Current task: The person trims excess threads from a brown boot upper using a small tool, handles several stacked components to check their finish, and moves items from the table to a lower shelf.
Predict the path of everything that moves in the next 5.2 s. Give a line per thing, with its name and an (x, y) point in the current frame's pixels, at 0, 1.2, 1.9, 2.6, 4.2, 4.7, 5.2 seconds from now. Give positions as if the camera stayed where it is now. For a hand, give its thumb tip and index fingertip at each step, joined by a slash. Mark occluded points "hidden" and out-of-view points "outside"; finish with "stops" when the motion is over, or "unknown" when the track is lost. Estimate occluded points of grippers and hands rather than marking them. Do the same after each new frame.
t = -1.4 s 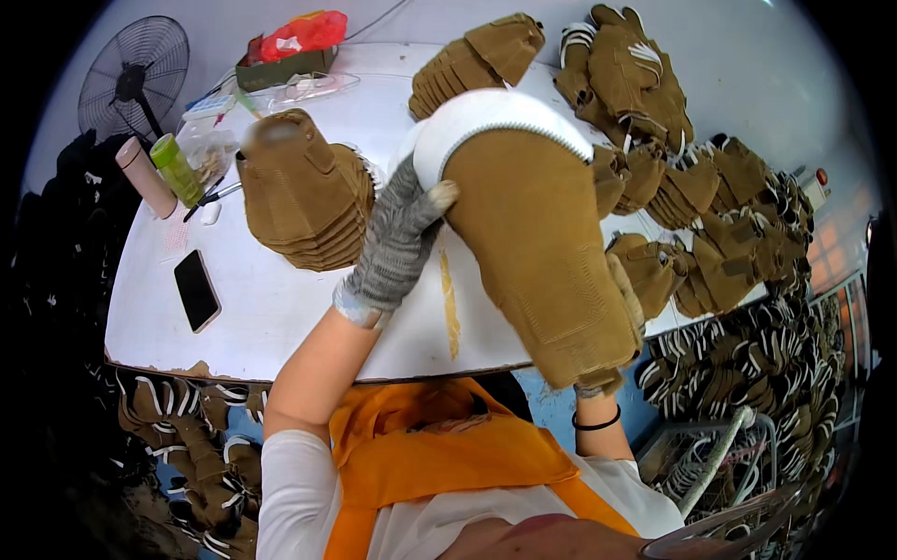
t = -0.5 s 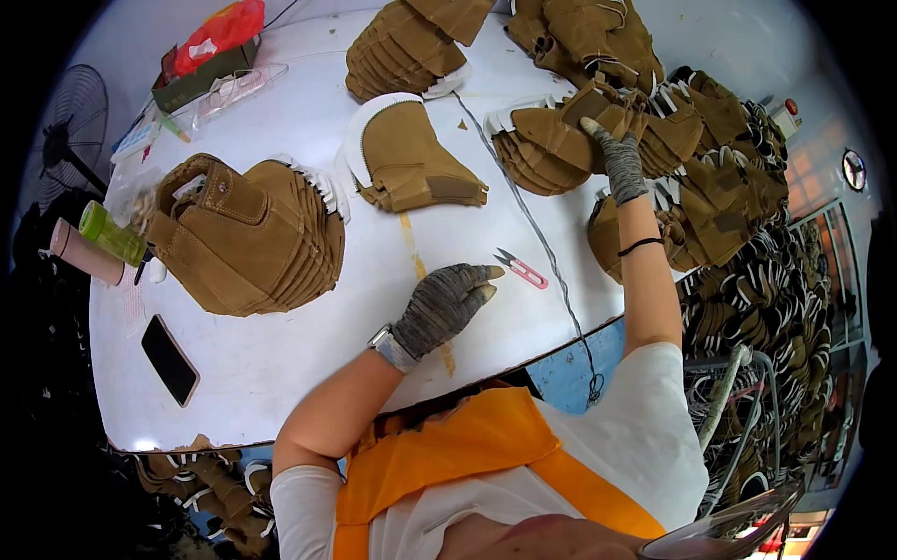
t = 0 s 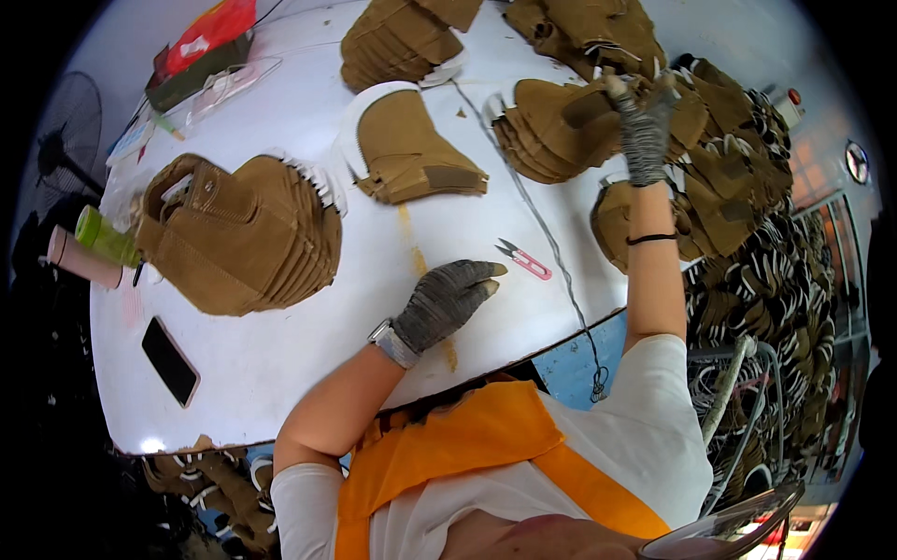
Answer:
brown boot upper with white toe trim: (406, 147) (393, 150) (410, 155) (422, 170) (409, 175) stops
pink thread snips: (526, 260) (526, 260) (526, 260) (501, 164) (445, 304) (415, 354) (384, 405)
left hand: (493, 290)/(498, 273) (501, 288)/(504, 273) (392, 178)/(377, 156) (417, 199)/(418, 189) (403, 429)/(400, 421) (408, 495)/(406, 498) (416, 481)/(420, 478)
right hand: (598, 85)/(651, 75) (423, 153)/(431, 144) (511, 212)/(519, 200) (499, 169)/(496, 166) (464, 301)/(440, 283) (400, 335)/(391, 302) (309, 418)/(256, 429)

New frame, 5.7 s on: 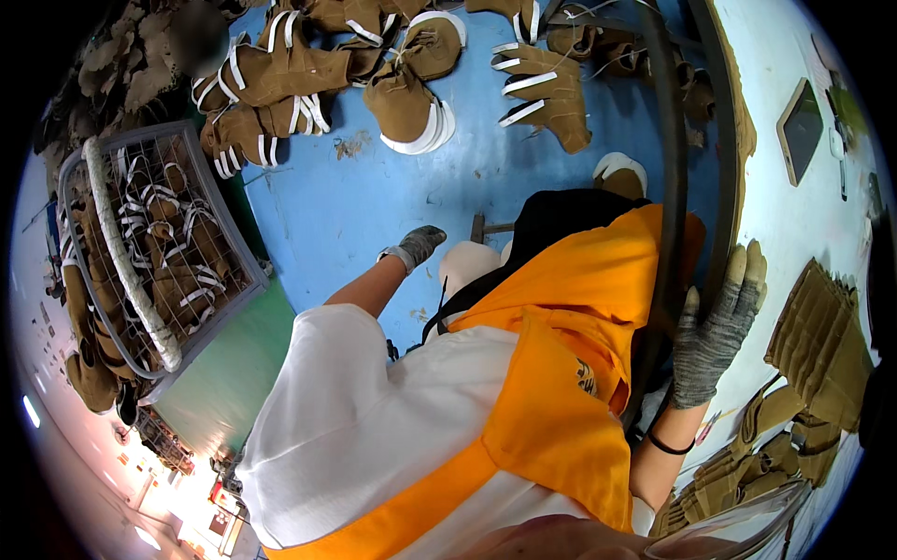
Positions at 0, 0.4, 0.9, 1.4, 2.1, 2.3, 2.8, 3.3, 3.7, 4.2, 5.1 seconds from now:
tied bundle of brown boot uppers: (415, 81) (418, 76) (424, 81) (469, 109) (465, 137) (465, 138) (465, 138) (469, 137) stops
left hand: (442, 234)/(441, 233) (386, 110)/(367, 101) (418, 81)/(407, 82) (442, 104)/(450, 110) (459, 152)/(454, 143) (449, 144)/(451, 141) (442, 138)/(448, 144) (452, 122)/(451, 129) (442, 121)/(446, 134) (444, 128)/(430, 139) (473, 134)/(452, 119)

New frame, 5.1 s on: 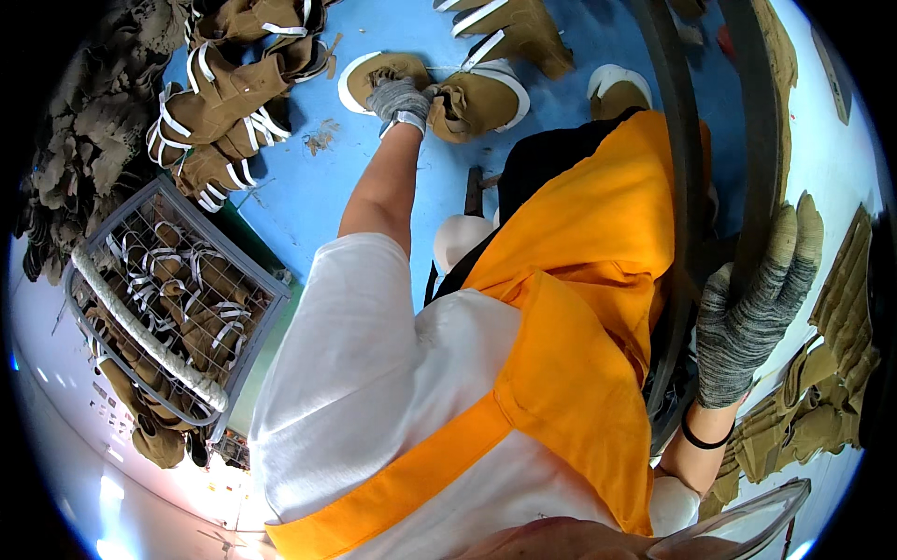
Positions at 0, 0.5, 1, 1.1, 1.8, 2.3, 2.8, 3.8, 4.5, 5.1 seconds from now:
brown boot upper with white toe trim: hidden (390, 82) (395, 72) (397, 73) (446, 63) (316, 48) (836, 270) stops
brown boot upper with white toe trim: hidden hidden hidden hidden hidden hidden (365, 297) (391, 72) (396, 77) (277, 56)
left hand: (433, 90)/(406, 81) (425, 96)/(414, 89) (414, 83)/(403, 81) (414, 91)/(404, 88) (397, 95)/(385, 92) (224, 331)/(184, 251) (755, 431)/(803, 404) (381, 77)/(369, 87) (371, 76)/(371, 74) (246, 92)/(249, 85)
right hand: (748, 256)/(782, 196) (750, 258)/(784, 197) (746, 253)/(786, 198) (747, 257)/(785, 198) (751, 269)/(778, 197) (616, 376)/(718, 328) (807, 421)/(837, 431) (722, 331)/(735, 340) (724, 335)/(739, 336) (721, 316)/(724, 346)

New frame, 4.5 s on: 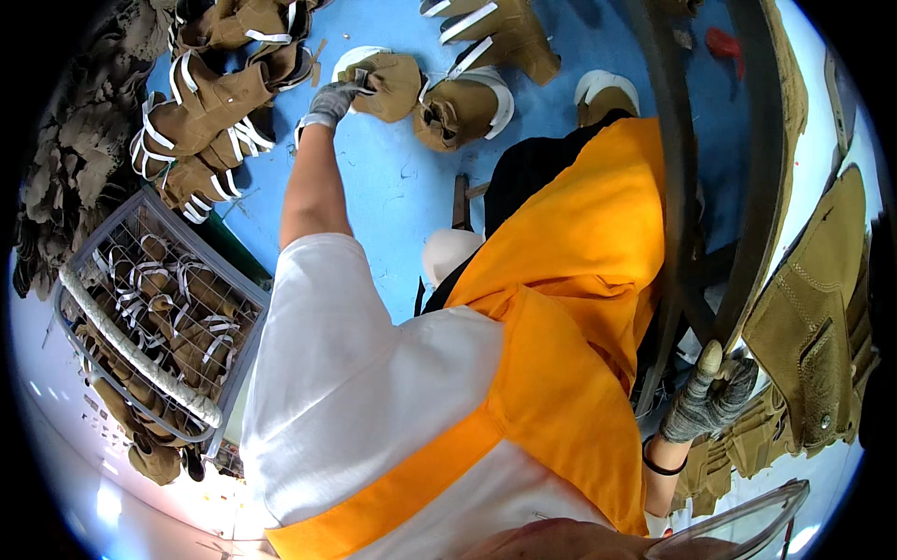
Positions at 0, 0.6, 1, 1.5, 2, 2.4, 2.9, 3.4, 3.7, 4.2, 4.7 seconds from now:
brown boot upper with white toe trim: (810, 315) (810, 315) (810, 315) (810, 315) (810, 315) (810, 315) (810, 315) (810, 315) (810, 315) (810, 315) (826, 308)
brown boot upper with white toe trim: (381, 84) (259, 68) (247, 124) outside (719, 521) (721, 490) (760, 507) hidden hidden hidden hidden
left hand: (356, 83)/(357, 81) (230, 108)/(232, 99) (185, 367)/(154, 326) (634, 549)/(638, 554) (691, 478)/(722, 464) (700, 496)/(722, 461) (719, 510)/(757, 468) (681, 499)/(688, 488) unknown
right hand: (710, 350)/(724, 349) (707, 335)/(710, 361) (652, 401)/(694, 392) (672, 555)/(723, 504) (681, 507)/(692, 493) (668, 467)/(686, 466) (722, 479)/(732, 494) unknown

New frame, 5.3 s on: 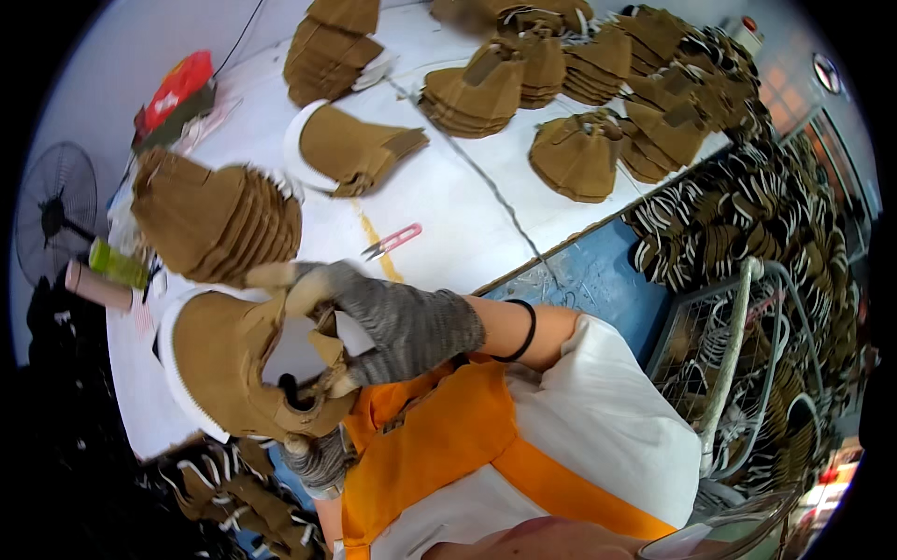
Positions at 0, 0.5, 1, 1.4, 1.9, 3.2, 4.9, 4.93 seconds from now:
brown boot upper with white toe trim: (252, 364) (486, 152) (536, 43) (530, 40) (536, 52) hidden hidden hidden
left hand: (283, 441)/(284, 393) (436, 314)/(431, 276) (402, 301)/(400, 282) (403, 300)/(405, 286) (400, 300)/(402, 286) (410, 299)/(412, 281) (413, 312)/(417, 289) (412, 312)/(417, 290)
right hand: (344, 401)/(295, 315) (541, 164)/(568, 96) (537, 26)/(556, 1) (538, 23)/(543, 3) (527, 49)/(531, 22) (514, 70)/(505, 48) (517, 51)/(515, 34) (518, 42)/(514, 27)

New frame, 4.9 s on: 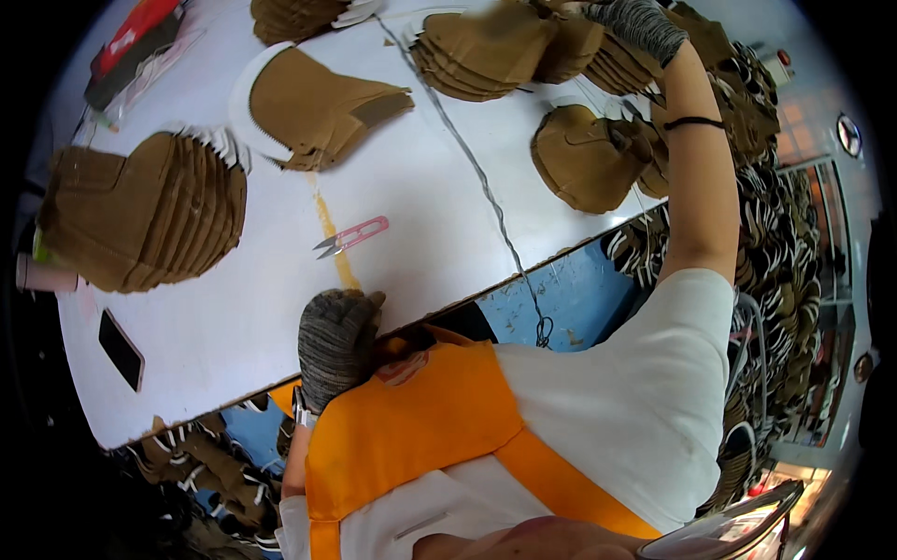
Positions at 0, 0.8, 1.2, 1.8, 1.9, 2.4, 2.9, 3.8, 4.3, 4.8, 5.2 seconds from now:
brown boot upper with white toe trim: hidden (579, 12) (581, 19) (634, 48) (634, 46) (633, 46) (586, 21) (584, 23) (647, 36) (650, 40) (647, 48)
stack of nested brown boot uppers: (569, 50) (565, 50) (566, 52) (584, 44) (583, 44) (582, 44) (566, 55) (566, 55) (603, 47) (600, 49) (595, 54)
left hand: (370, 322)/(378, 298) (371, 304)/(377, 288) stops
right hand: (566, 11)/outside (585, 36)/(593, 10) (592, 28)/(604, 13) (647, 43)/(653, 34) (643, 41)/(654, 35) (641, 41)/(655, 32) (596, 21)/outside (594, 28)/outside (650, 21)/(647, 8) (666, 25)/(672, 18) (664, 40)/(665, 41)

